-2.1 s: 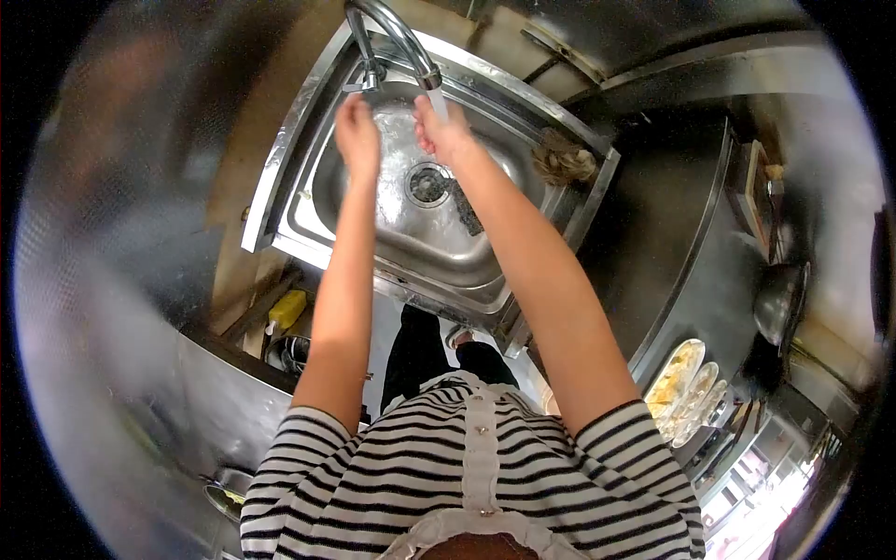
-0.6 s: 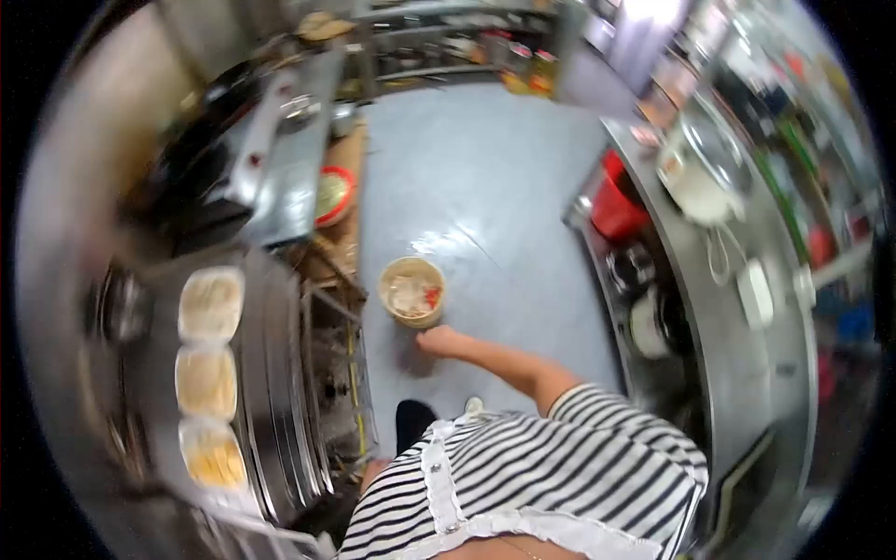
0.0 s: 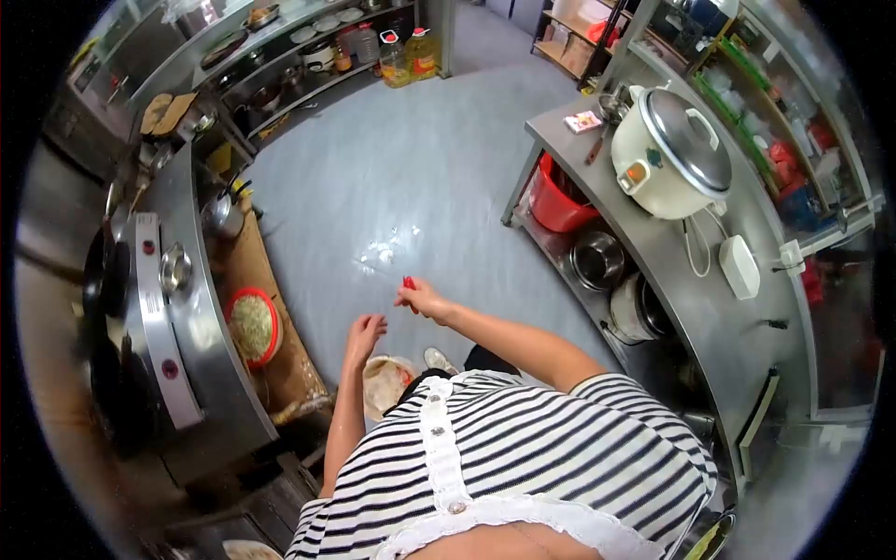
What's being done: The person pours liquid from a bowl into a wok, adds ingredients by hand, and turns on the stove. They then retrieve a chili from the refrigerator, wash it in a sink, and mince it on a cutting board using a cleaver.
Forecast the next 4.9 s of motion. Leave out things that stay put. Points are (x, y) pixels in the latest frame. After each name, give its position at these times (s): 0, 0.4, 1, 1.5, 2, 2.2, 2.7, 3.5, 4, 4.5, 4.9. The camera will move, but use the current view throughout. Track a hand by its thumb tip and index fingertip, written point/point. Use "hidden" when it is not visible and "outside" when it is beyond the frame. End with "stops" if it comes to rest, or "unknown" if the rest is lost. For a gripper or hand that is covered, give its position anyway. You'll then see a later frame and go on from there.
bunch of red chilies: (409, 283) (390, 142) (278, 94) (241, 85) (222, 116) (215, 129) (200, 164) (231, 94) (232, 44) (212, 49) (207, 56)
black and red stove knob: (169, 368) (169, 368) (169, 368) (169, 368) (169, 368) (169, 368) (168, 369) (129, 172) hidden hidden hidden
left hand: (379, 315)/(384, 317) (385, 151)/(390, 158) (273, 85)/(277, 86) (242, 83)/(245, 84) (226, 111)/(226, 112) (227, 124)/(224, 129) (174, 388)/(177, 383) (212, 108)/(211, 112) (232, 42)/(231, 44) (214, 45)/(213, 48) (209, 55)/(206, 60)
right hand: (398, 289)/(399, 294) (381, 138)/(379, 145) (269, 91)/(269, 99) (234, 83)/(234, 88) (215, 116)/(217, 121) (216, 134)/(218, 135) (193, 172)/(195, 171) (224, 95)/(224, 97) (233, 39)/(232, 40) (212, 46)/(211, 48) (225, 50)/(226, 44)

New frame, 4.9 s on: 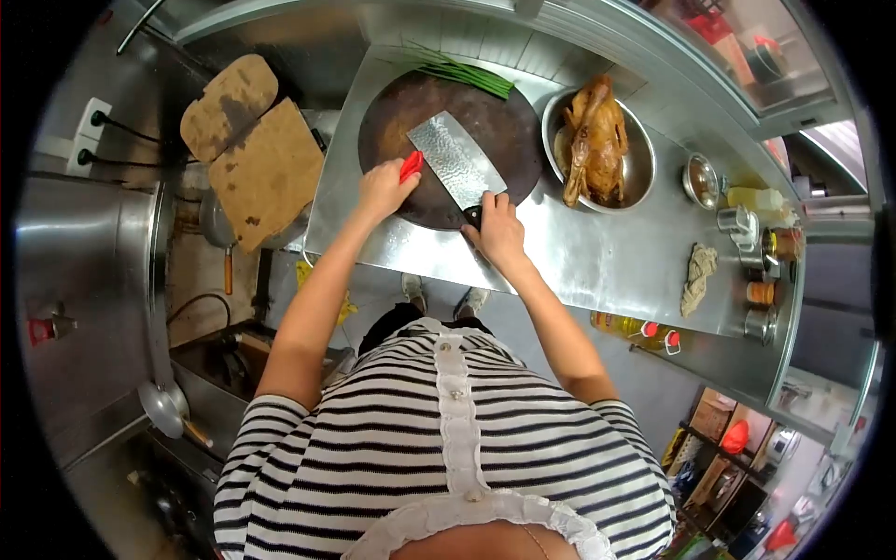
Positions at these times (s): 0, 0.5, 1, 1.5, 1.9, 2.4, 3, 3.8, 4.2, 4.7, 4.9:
bunch of red chilies: (410, 167) (448, 162) (443, 152) (447, 157) (446, 162) (447, 161) (441, 166) stops
cleaver with black handle: (458, 162) (508, 156) (476, 148) (472, 152) (473, 153) (462, 156) (460, 169) (466, 174) (469, 176) (456, 167) (458, 157)
left hand: (418, 176)/(402, 174) (449, 175)/(437, 156) (445, 170)/(436, 139) (452, 164)/(446, 148) stops
right hand: (468, 228)/(487, 196) (523, 201)/(529, 199) (514, 198)/(515, 182) (512, 203)/(513, 186) (514, 204)/(515, 194) (506, 199)/(510, 198) (512, 208)/(512, 202) (522, 208)/(521, 207) (520, 211)/(523, 211) (505, 202)/(508, 202) (506, 193)/(508, 193)

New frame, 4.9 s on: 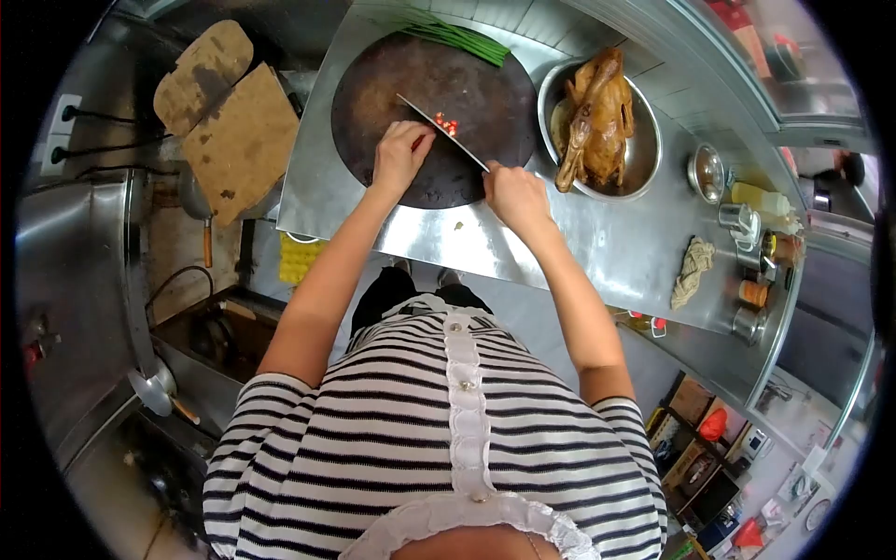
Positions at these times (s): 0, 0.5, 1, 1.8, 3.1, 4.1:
bunch of red chilies: (419, 141) (418, 142) (416, 143) (409, 157) (412, 152) (416, 151)
cleaver with black handle: (441, 130) (446, 131) (434, 140) (390, 132) (375, 117) (463, 125)
left hand: (428, 137)/(427, 129) (428, 142)/(427, 137) (426, 142)/(424, 136) (433, 155)/(430, 149) (440, 154)/(437, 148) (458, 225)/(444, 216)
right hand: (491, 176)/(494, 175) (500, 184)/(501, 183) (493, 189)/(491, 188) (479, 191)/(479, 193) (483, 184)/(482, 182) (570, 250)/(581, 228)

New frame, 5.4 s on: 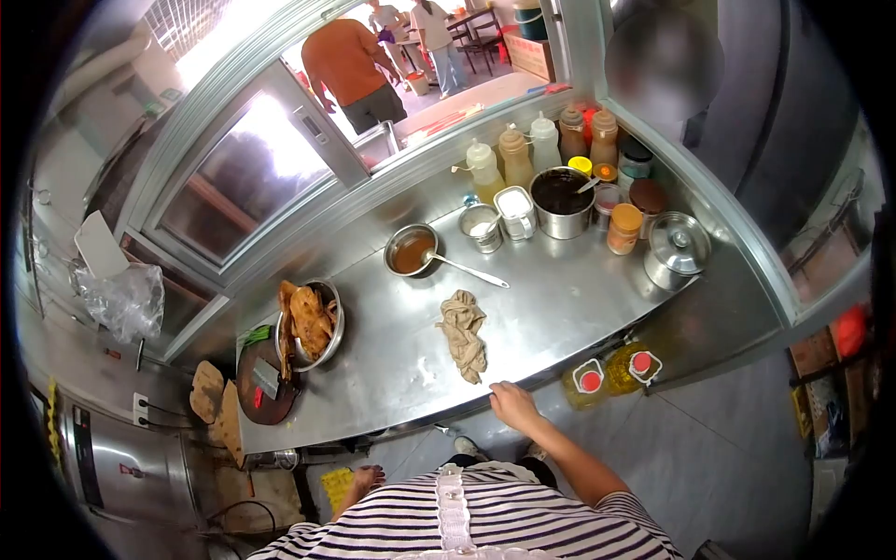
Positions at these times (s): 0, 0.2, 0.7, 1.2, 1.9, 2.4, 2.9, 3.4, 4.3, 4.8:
cleaver with black handle: (266, 377) (266, 377) (266, 377) (266, 377) (266, 377) (266, 377) (266, 377) (266, 377) (249, 368) (260, 395)
steel bowl with roast duck: (309, 325) (309, 325) (309, 325) (309, 325) (309, 325) (309, 326) (325, 311) stops
left hand: (379, 467)/(382, 469) (378, 467)/(383, 468) (376, 466)/(383, 467) (371, 466)/(377, 470) (268, 441)/(274, 441) (264, 441)/(270, 441) (267, 430)/(273, 432) (240, 409)/(242, 409) (250, 395)/(246, 392) (257, 399)/(252, 393)
right hand: (493, 398)/(492, 389) (490, 402)/(490, 395) (489, 412)/(490, 406) (480, 414)/(481, 410) (328, 363)/(332, 366) (330, 341)/(334, 341) (353, 313)/(357, 316) (254, 360)/(253, 353) (254, 389)/(255, 377) (266, 399)/(264, 394)

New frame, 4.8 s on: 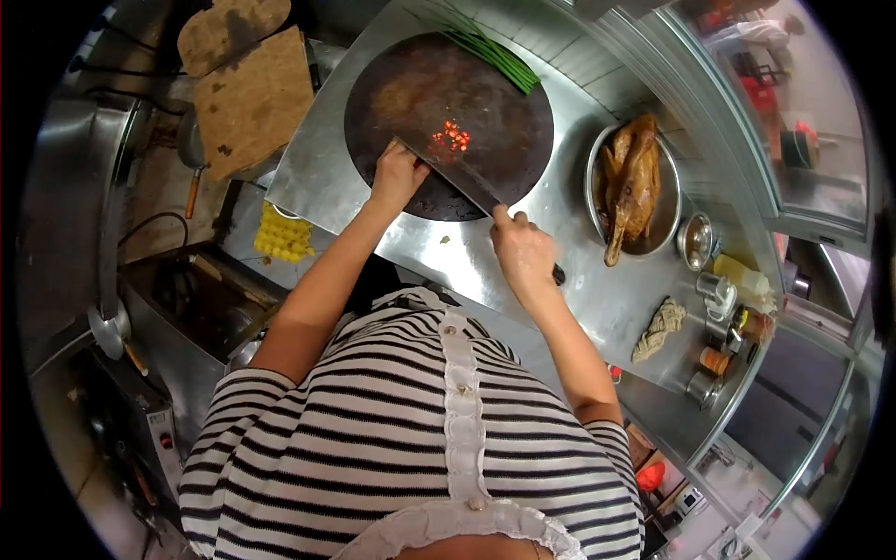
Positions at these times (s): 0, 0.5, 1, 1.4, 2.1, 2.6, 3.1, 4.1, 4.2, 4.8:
cleaver with black handle: (448, 171) (441, 167) (438, 160) (451, 171) (453, 153) (451, 153) (434, 170) (427, 165) (432, 160) (438, 158)
right hand: (500, 226)/(503, 216) (495, 217)/(498, 209) (492, 210)/(496, 206) (499, 219)/(505, 217) (500, 210)/(504, 205) (502, 209)/(504, 206) (491, 220)/(491, 215) (479, 213)/(481, 209) (485, 211)/(488, 207) (490, 215)/(493, 207)

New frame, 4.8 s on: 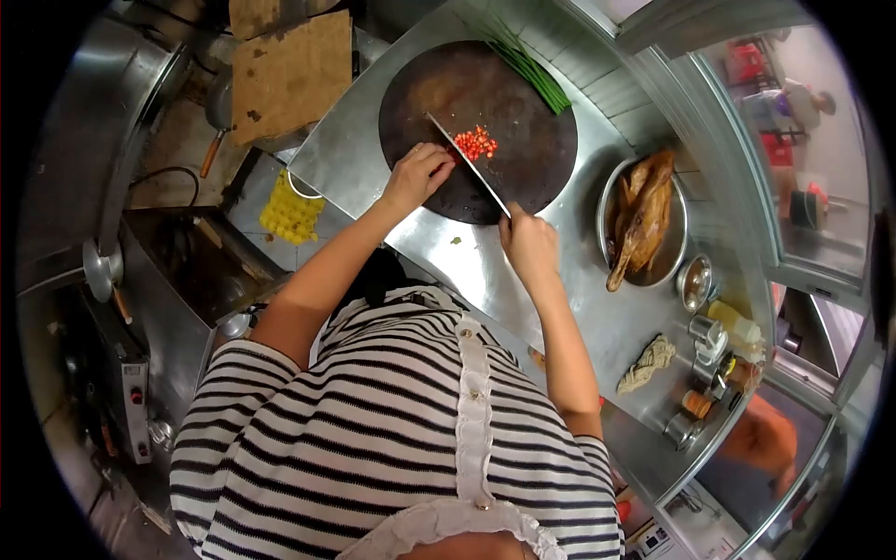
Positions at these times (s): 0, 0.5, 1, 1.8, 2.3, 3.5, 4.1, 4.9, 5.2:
cleaver with black handle: (465, 160) (468, 168) (469, 157) (499, 167) (480, 176) (466, 176) (464, 177) (461, 175) (476, 172)
left hand: (449, 165)/(450, 158) (446, 167)/(449, 157) (449, 165)/(447, 157) (446, 141)/(442, 137) (443, 164)/(443, 154) (444, 166)/(444, 159) (443, 164)/(444, 155) (451, 171)/(451, 163) (457, 171)/(456, 164)
right hand: (507, 220)/(511, 214) (508, 231)/(511, 220) (506, 217)/(509, 212) (526, 236)/(526, 226) (515, 239)/(516, 232) (510, 233)/(511, 225) (506, 233)/(508, 226) (499, 230)/(498, 229) (506, 239)/(505, 237)

